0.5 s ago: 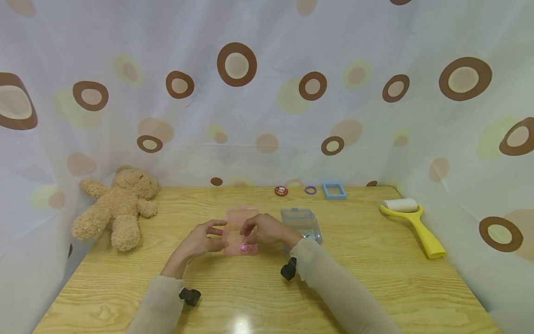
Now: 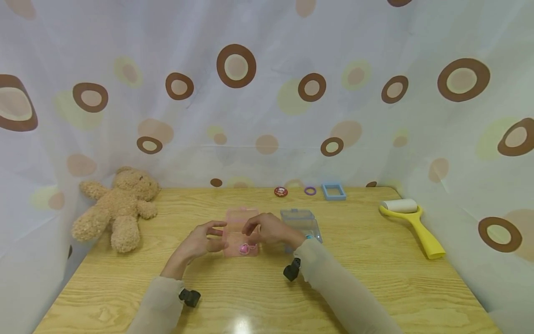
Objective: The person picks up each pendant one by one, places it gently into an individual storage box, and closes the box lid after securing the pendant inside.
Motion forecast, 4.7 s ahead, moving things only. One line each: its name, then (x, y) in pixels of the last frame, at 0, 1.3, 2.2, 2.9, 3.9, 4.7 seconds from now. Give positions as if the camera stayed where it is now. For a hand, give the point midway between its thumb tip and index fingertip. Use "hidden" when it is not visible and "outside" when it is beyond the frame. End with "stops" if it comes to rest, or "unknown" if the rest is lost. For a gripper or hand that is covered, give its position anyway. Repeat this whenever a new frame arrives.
right hand: (253, 234) (261, 214) (262, 208) (262, 204) (262, 207) (259, 228)

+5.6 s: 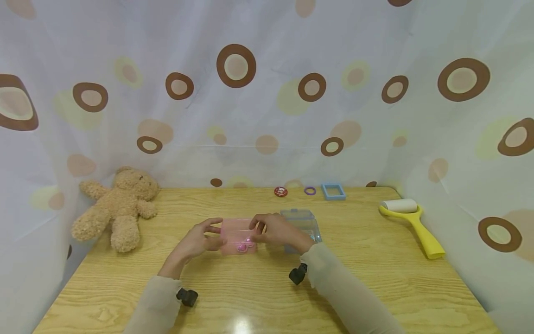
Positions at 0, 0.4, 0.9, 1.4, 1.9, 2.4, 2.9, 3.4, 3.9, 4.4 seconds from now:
left hand: (232, 227) (230, 224) (234, 218) (256, 218) (280, 221) (293, 230) stops
right hand: (258, 231) (264, 224) (281, 212) (300, 206) (312, 204) (316, 209) (316, 211) (317, 209) (321, 199) (323, 198)

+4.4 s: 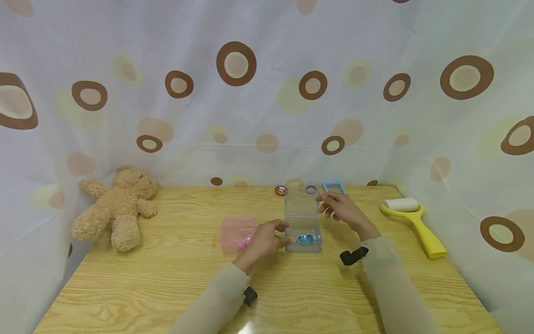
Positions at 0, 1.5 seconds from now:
right hand: (324, 197) (321, 227)

